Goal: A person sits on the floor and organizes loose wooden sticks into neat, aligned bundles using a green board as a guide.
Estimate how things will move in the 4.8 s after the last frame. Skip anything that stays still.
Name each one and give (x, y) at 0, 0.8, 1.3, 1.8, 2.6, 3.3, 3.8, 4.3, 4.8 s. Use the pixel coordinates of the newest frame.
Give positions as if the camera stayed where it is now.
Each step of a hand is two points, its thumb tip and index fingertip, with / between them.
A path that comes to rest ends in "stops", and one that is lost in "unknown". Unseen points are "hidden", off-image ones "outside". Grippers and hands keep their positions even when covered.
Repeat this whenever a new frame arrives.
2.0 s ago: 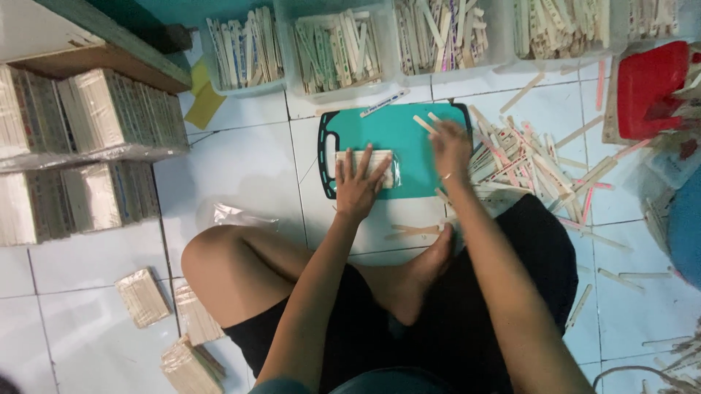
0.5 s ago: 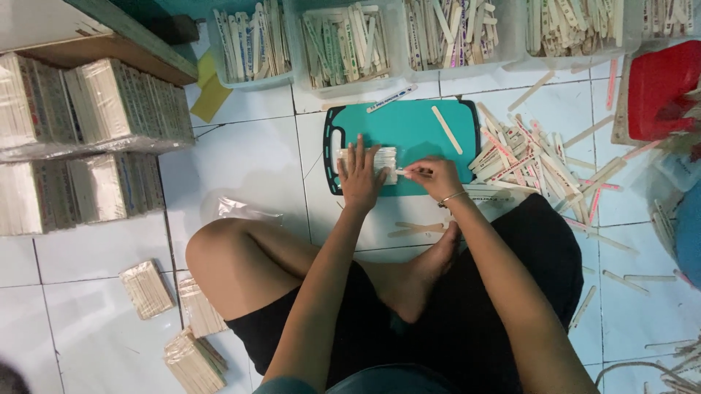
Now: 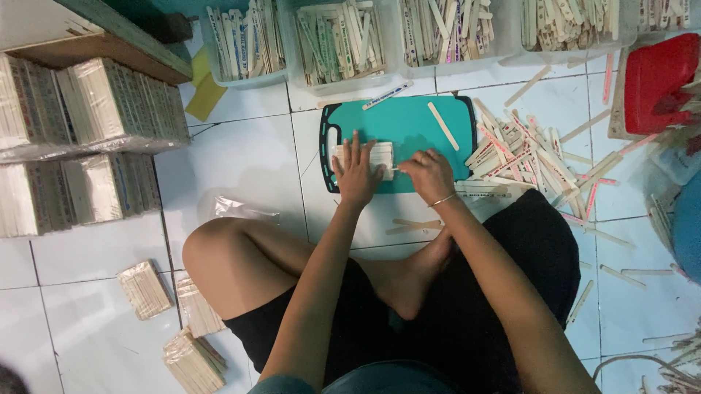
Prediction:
plastic-wrapped pack of wooden sticks: (366, 161) (366, 163) (365, 162) (365, 161) (365, 161) (364, 163) (349, 161) (367, 156) (372, 167)
plain wooden stick: (398, 169) (398, 167) (406, 163) (420, 139) (427, 155) (406, 159) (432, 144) (418, 146) (416, 155)
left hand: (382, 167)/(373, 142) (381, 167)/(374, 146) (381, 166)/(372, 143) (381, 165)/(372, 144) (381, 164)/(371, 143) (382, 168)/(371, 145) (372, 149)/(372, 149) (377, 172)/(375, 147) (381, 193)/(364, 150)
right hand: (402, 166)/(401, 169) (407, 171)/(404, 167) (400, 168)/(404, 165) (416, 148)/(416, 150) (439, 158)/(430, 153) (415, 163)/(411, 160) (427, 148)/(430, 146) (407, 154)/(407, 145) (396, 170)/(401, 163)

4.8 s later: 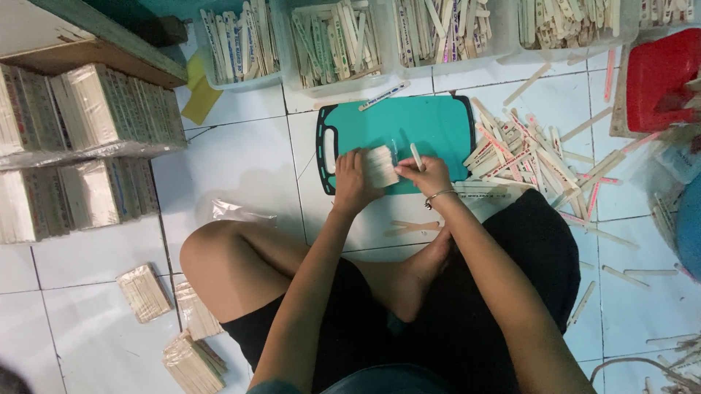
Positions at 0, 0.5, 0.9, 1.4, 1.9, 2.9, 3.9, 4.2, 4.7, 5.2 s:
plastic-wrapped pack of wooden sticks: (372, 169) (379, 167) (379, 166) (378, 165) (375, 166) (372, 166) (371, 167) (371, 166) (372, 165) (400, 169)
plain wooden stick: (416, 156) (415, 158) (413, 155) (408, 169) (402, 170) (396, 174) (399, 169) (411, 169) hidden hidden
left hand: (382, 195)/(364, 152) (389, 193)/(378, 149) (390, 191)/(387, 146) (387, 189)/(387, 146) (386, 173)/(385, 148) (383, 175)/(380, 149) (383, 175)/(382, 148) (382, 171)/(383, 147) (384, 171)/(381, 146) (414, 194)/(394, 151)
right hand: (397, 171)/(401, 164) (399, 169)/(404, 168) (417, 156)/(419, 163) (415, 171)/(412, 166) (410, 169)/(408, 172) (406, 177)/(406, 181) (405, 169)/(405, 174) (422, 166)/(427, 164) (411, 169)/(417, 156) (415, 177)/(421, 165)

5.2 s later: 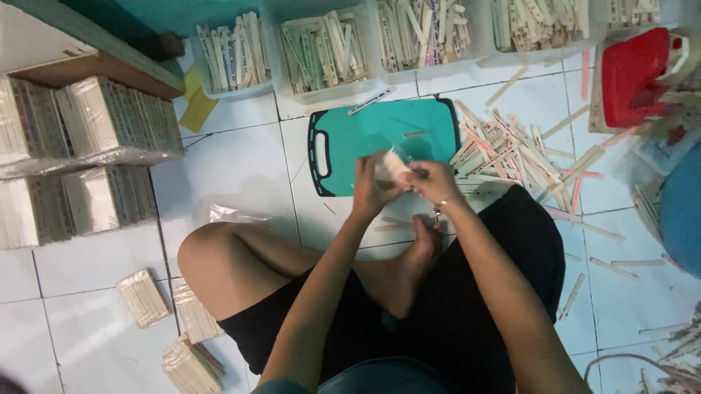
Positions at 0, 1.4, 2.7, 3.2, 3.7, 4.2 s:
plastic-wrapped pack of wooden sticks: (392, 170) (414, 203) (422, 205) (426, 201) (416, 206) (410, 199)
piece of clear tape: hidden hidden hidden (659, 111) (610, 138) (426, 186)
left hand: (406, 193)/(385, 152) (401, 191)/(400, 189) (409, 200)/(404, 195) (410, 197)/(405, 191) stops
right hand: (406, 177)/(412, 165) (436, 191)/(437, 185) (683, 103)/outside (670, 112)/(666, 116) (626, 139)/(626, 129) (419, 190)/(439, 178)

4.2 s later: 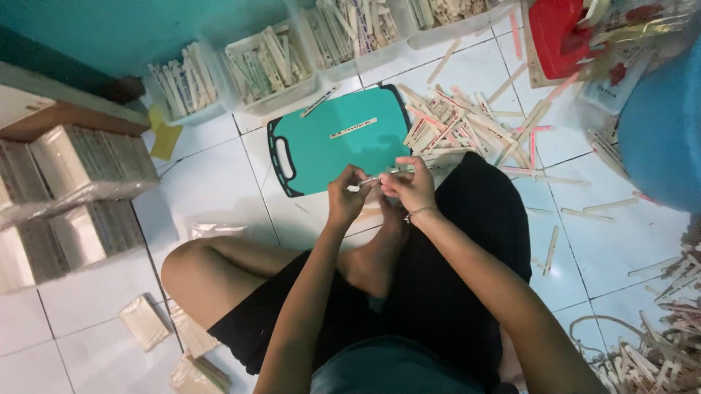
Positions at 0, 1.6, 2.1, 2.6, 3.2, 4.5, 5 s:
plastic-wrapped pack of wooden sticks: (372, 186) (142, 336) (123, 332) (134, 340) stops
printed wooden stick: (353, 128) (353, 128) (353, 128) (353, 128) (353, 128) (374, 143) hidden
bunch of loose wooden sticks: (458, 125) (458, 125) (458, 125) (458, 125) (451, 143) (516, 134) (497, 138)
left hand: (376, 182)/(365, 178) (169, 305)/(158, 313) (155, 323)/(116, 339) (149, 283)/(101, 291) (396, 235)/(393, 214) (363, 164)/(364, 150) (449, 168)/(445, 145)
right hand: (381, 176)/(400, 162) (287, 252)/(271, 222) (367, 216)/(356, 197) (428, 162)/(428, 125) (444, 182)/(412, 121) (518, 131)/(541, 76) (485, 158)/(501, 133)

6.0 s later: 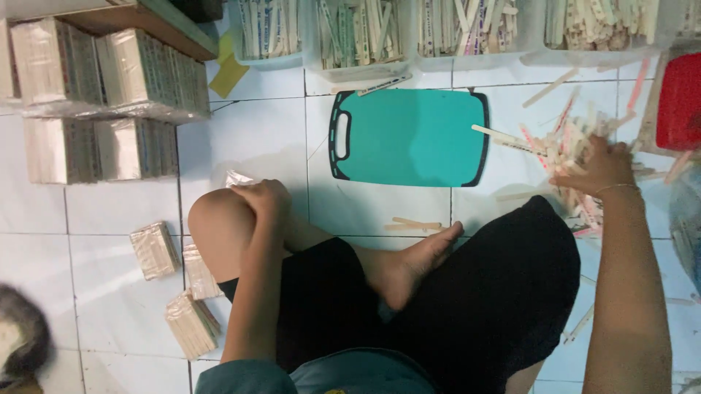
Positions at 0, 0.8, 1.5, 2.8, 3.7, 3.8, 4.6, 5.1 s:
empty clear plastic bag: (243, 181) (335, 153) (455, 165) (466, 159) (471, 164) (473, 159) (457, 156) (432, 152)
bunch of loose wooden sticks: (575, 151) (640, 147) (602, 156) (648, 203) (601, 246) (597, 245) (660, 215) (669, 221)
left hand: (278, 190)/(266, 183) (358, 172)/(354, 163) (455, 190)/(454, 150) (462, 183)/(471, 158) (471, 202)/(479, 152) (482, 208)/(488, 153) (460, 177)/(462, 148) (440, 167)/(442, 128)
right hand: (557, 184)/(595, 140) (600, 163)/(659, 146) (574, 161)/(609, 143) (616, 199)/(638, 198) (589, 260)/(597, 237) (586, 264)/(594, 238) (639, 230)/(665, 222) (613, 201)/(663, 204)

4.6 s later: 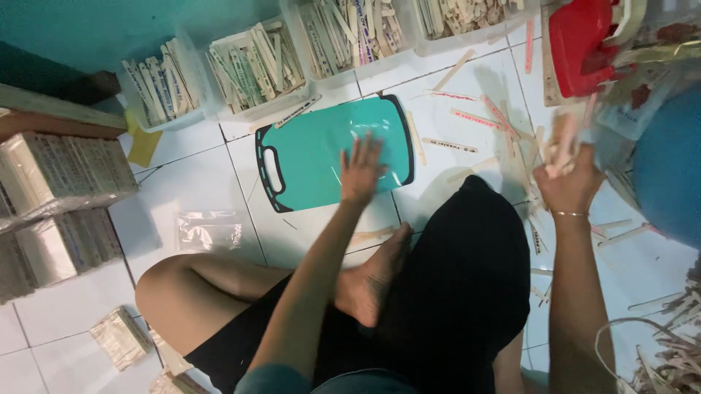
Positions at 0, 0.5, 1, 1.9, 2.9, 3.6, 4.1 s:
empty clear plastic bag: (368, 153) (343, 157) (329, 153) stops
bunch of loose wooden sticks: (567, 144) (579, 147) (473, 125) (445, 147) (367, 190) (331, 230) (328, 236)
left hand: (388, 168)/(379, 140) (364, 165)/(352, 128) (482, 150)/(475, 129) (454, 156)/(447, 142) (389, 192)/(374, 179) (340, 216)/(335, 214) (332, 226)/(329, 224)
right hand: (558, 163)/(576, 148) (530, 143)/(570, 132) (476, 146)/(473, 132) (429, 143)/(435, 119) (414, 175)/(411, 160) (348, 222)/(341, 207) (346, 224)/(343, 219)

